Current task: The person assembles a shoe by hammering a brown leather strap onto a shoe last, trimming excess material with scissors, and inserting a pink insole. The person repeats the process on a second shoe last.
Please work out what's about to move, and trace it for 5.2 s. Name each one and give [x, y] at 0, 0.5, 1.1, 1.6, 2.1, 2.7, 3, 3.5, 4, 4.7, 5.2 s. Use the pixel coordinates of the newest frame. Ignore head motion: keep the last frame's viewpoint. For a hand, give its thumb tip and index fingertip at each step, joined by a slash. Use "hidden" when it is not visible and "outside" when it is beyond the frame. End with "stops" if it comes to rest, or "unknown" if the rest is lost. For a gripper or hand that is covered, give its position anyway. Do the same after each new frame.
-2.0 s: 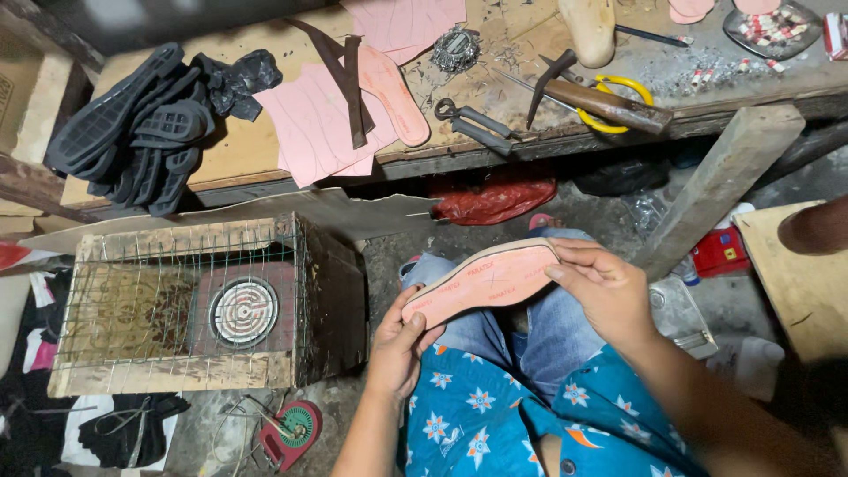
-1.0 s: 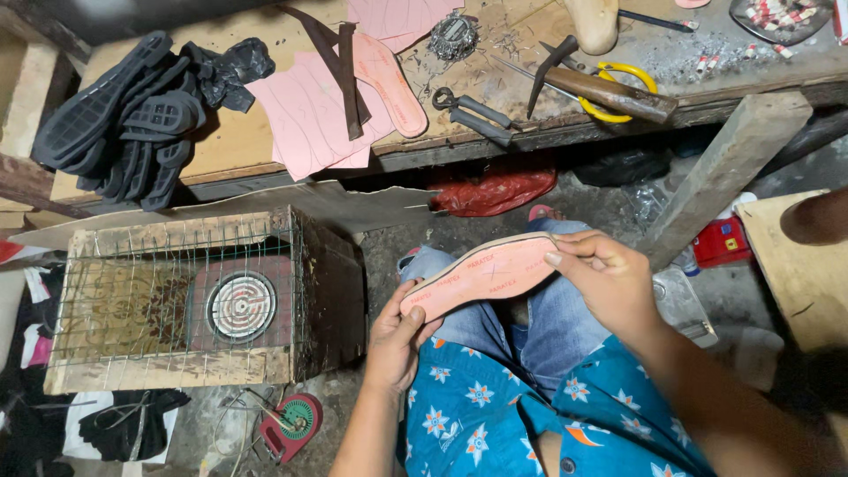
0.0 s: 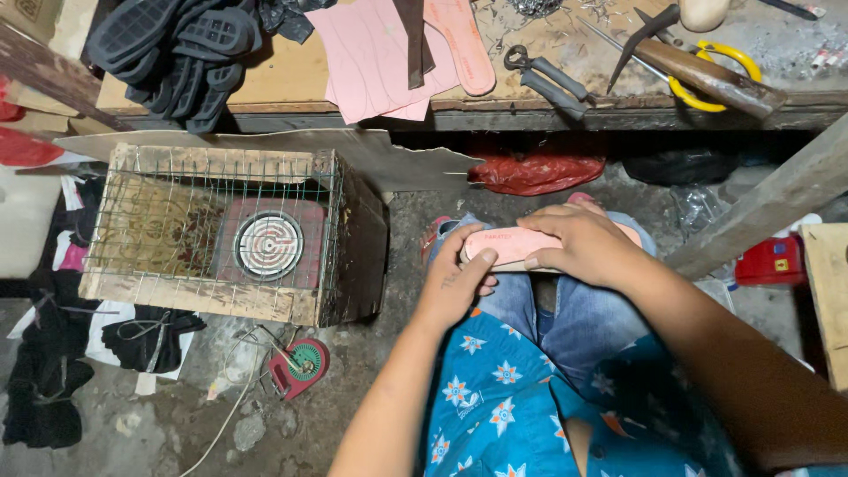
wooden shoe last with pink insole: [541, 248] [538, 247] [542, 252] [557, 256] [560, 262] [558, 256] [554, 252] [564, 251] stops
left hand: [495, 258]/[486, 234] [502, 275]/[492, 233] [507, 279]/[495, 238] [508, 286]/[499, 246] [510, 292]/[501, 250] [512, 284]/[500, 242] [512, 283]/[501, 239] [513, 281]/[501, 238] [510, 282]/[498, 240] [509, 281]/[497, 239] [509, 282]/[496, 254]
right hand: [530, 264]/[523, 223] [532, 268]/[525, 227] [531, 272]/[524, 230] [606, 64]/[608, 60] [587, 44]/[600, 39] [556, 134]/[551, 130] [513, 247]/[504, 242] [498, 255]/[490, 247] [494, 256]/[487, 249] [491, 258]/[483, 249] [486, 282]/[482, 268]

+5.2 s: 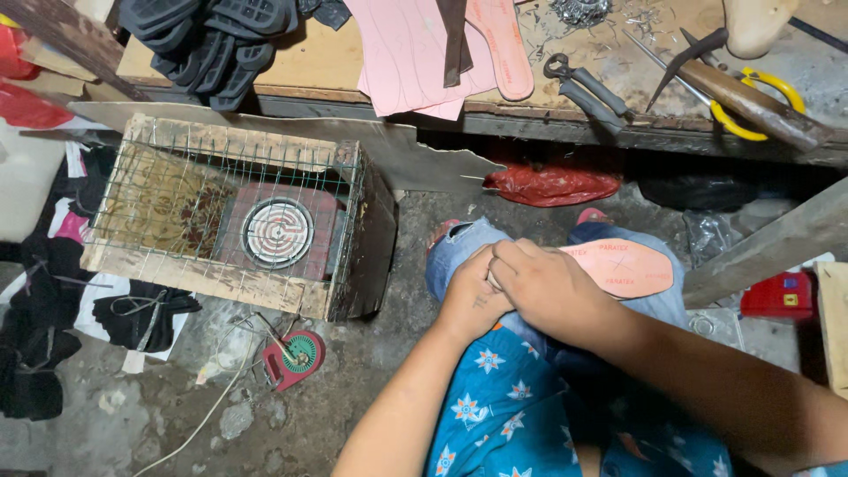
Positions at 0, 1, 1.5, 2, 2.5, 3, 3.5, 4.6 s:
wooden shoe last with pink insole: [591, 268] [590, 267] [579, 269] [570, 267] [581, 268] [581, 263] [566, 266] [578, 298]
hammer with wooden handle: [735, 97] [735, 97] [730, 94] [621, 224] [567, 292] [597, 310] [612, 260] [755, 121]
left hand: [529, 294]/[518, 264] [528, 295]/[518, 250] [529, 294]/[519, 249] [528, 293]/[519, 252] [526, 290]/[520, 245] [526, 290]/[520, 251] [527, 288]/[519, 245] [577, 319]/[607, 301]
right hand: [508, 291]/[505, 277] [498, 283]/[503, 271] [692, 121]/[733, 94] [615, 257]/[627, 228] [568, 328]/[573, 282] [564, 327]/[572, 285] [603, 294]/[617, 266] [671, 217]/[664, 179]

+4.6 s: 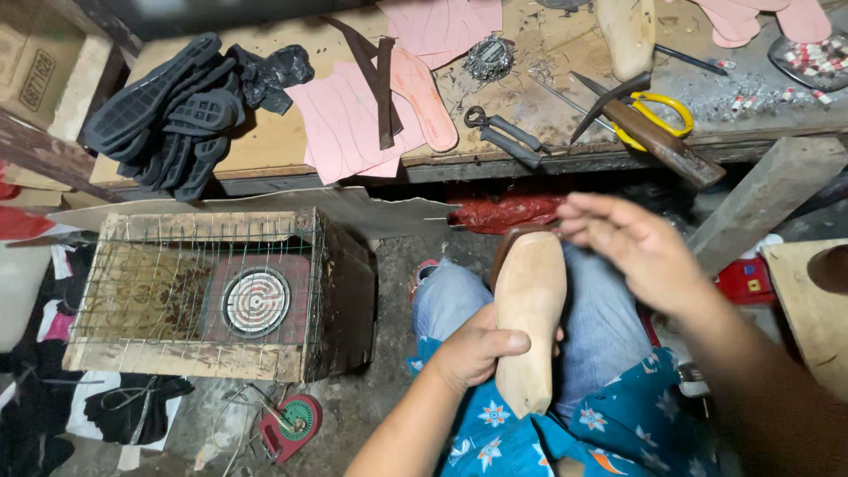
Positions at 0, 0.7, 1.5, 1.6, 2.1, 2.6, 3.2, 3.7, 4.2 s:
wooden shoe last with pink insole: [529, 318] [524, 352] [519, 276] [525, 279] [523, 287] [527, 291] [527, 296] stops
left hand: [527, 338]/[559, 316] [471, 313]/[553, 329] [533, 315]/[512, 248] [533, 310]/[518, 245] [575, 323]/[573, 283] [577, 327]/[577, 285] [575, 327]/[580, 285] [584, 318]/[575, 286] [582, 308]/[575, 283]
right hand: [594, 231]/[583, 198] [543, 311]/[523, 274] [591, 299]/[583, 266] [591, 304]/[585, 272] [598, 312]/[593, 283] [581, 168]/[584, 158] [538, 115]/[533, 111] [599, 222]/[594, 214] [600, 293]/[595, 284]

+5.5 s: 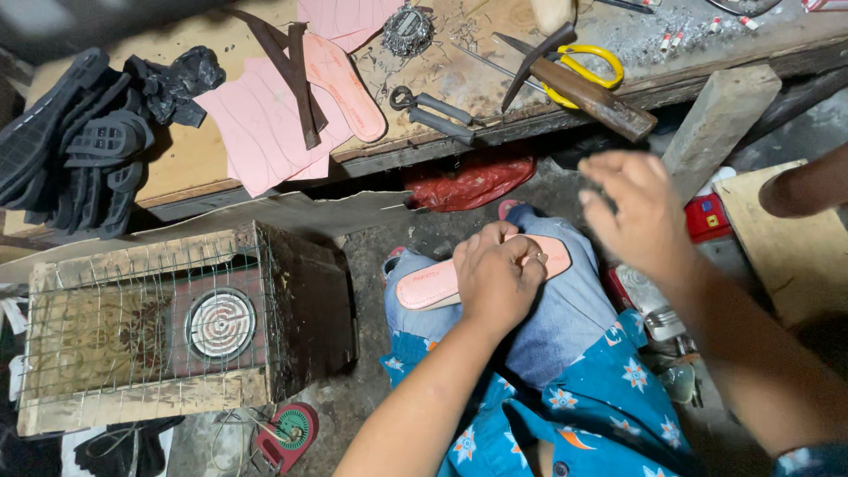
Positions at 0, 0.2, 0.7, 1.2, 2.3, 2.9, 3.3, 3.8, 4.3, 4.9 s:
hammer with wooden handle: [584, 95] [583, 95] [618, 213] [615, 286] [566, 213] [588, 245] [614, 291] [607, 293] [609, 292] [598, 297]
left hand: [540, 261]/[538, 260] [541, 259]/[537, 258] [536, 261]/[530, 262] [537, 261]/[529, 260] [539, 256]/[534, 251] [536, 257]/[536, 257] [539, 258]/[533, 259] [537, 259]/[531, 258] [536, 292]/[526, 252] [537, 291]/[520, 243]
right hand: [586, 199]/[584, 170] [592, 140]/[614, 90] [604, 247]/[608, 216] [603, 307]/[613, 276] [547, 244]/[558, 225] [582, 268]/[579, 244] [611, 320]/[621, 270] [605, 324]/[615, 272] [601, 323]/[610, 271] [595, 329]/[599, 281]

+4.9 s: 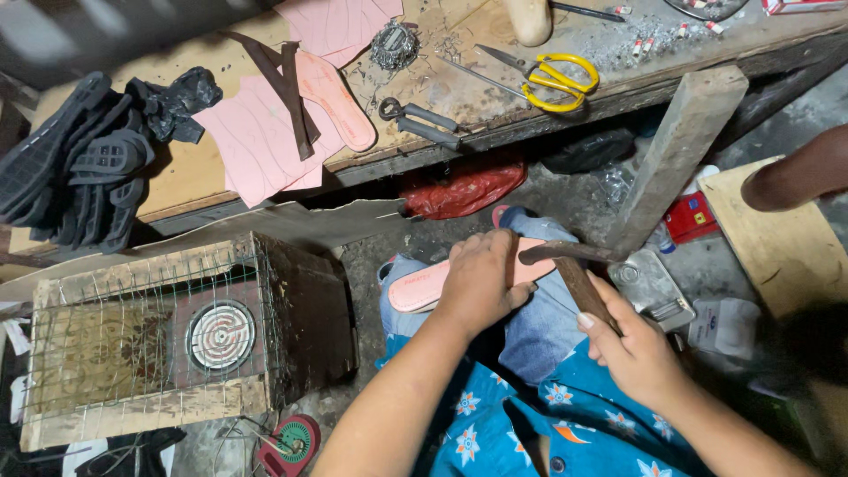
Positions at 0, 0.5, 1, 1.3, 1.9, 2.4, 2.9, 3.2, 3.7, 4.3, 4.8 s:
hammer with wooden handle: [587, 295] [596, 289] [615, 276] [607, 275] [622, 287] [592, 274] [620, 263] [607, 260] [607, 250] [621, 249] [611, 295]
left hand: [528, 291]/[509, 245] [528, 291]/[511, 240] [529, 293]/[520, 246] [529, 291]/[525, 253] [531, 291]/[512, 245] [531, 289]/[509, 240] [530, 289]/[508, 233] [533, 289]/[510, 238] [532, 289]/[511, 241] [535, 296]/[512, 235] [482, 277]/[485, 222]
right hand: [586, 326]/[587, 279] [596, 322]/[590, 303] [608, 303]/[598, 295] [604, 305]/[604, 257] [610, 318]/[624, 263] [594, 313]/[596, 259] [620, 309]/[636, 246] [612, 291]/[617, 241] [618, 286]/[621, 236] [616, 284]/[620, 228] [610, 314]/[603, 294]

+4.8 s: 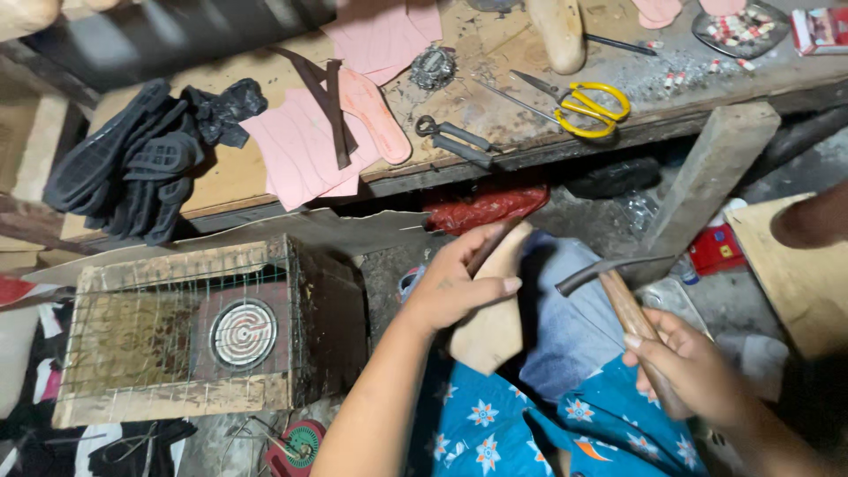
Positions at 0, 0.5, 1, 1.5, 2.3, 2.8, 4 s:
wooden shoe last with pink insole: [492, 302] [456, 327] [498, 323] [435, 300] [450, 310] [505, 309] [490, 298]
hammer with wooden handle: [633, 321] [591, 305] [504, 311] [583, 278] [581, 258] [564, 154] [491, 133]
left hand: [508, 291]/[513, 238] [448, 305]/[452, 254] [502, 278]/[472, 254] [426, 258]/[419, 230] [467, 279]/[466, 250] [545, 299]/[542, 276] [426, 318]/[427, 314]
right hand: [631, 339]/[624, 319] [597, 338]/[600, 300] [549, 339]/[522, 289] [594, 302]/[587, 265] [592, 300]/[584, 245] [560, 183]/[565, 148] [554, 267]/[557, 254]

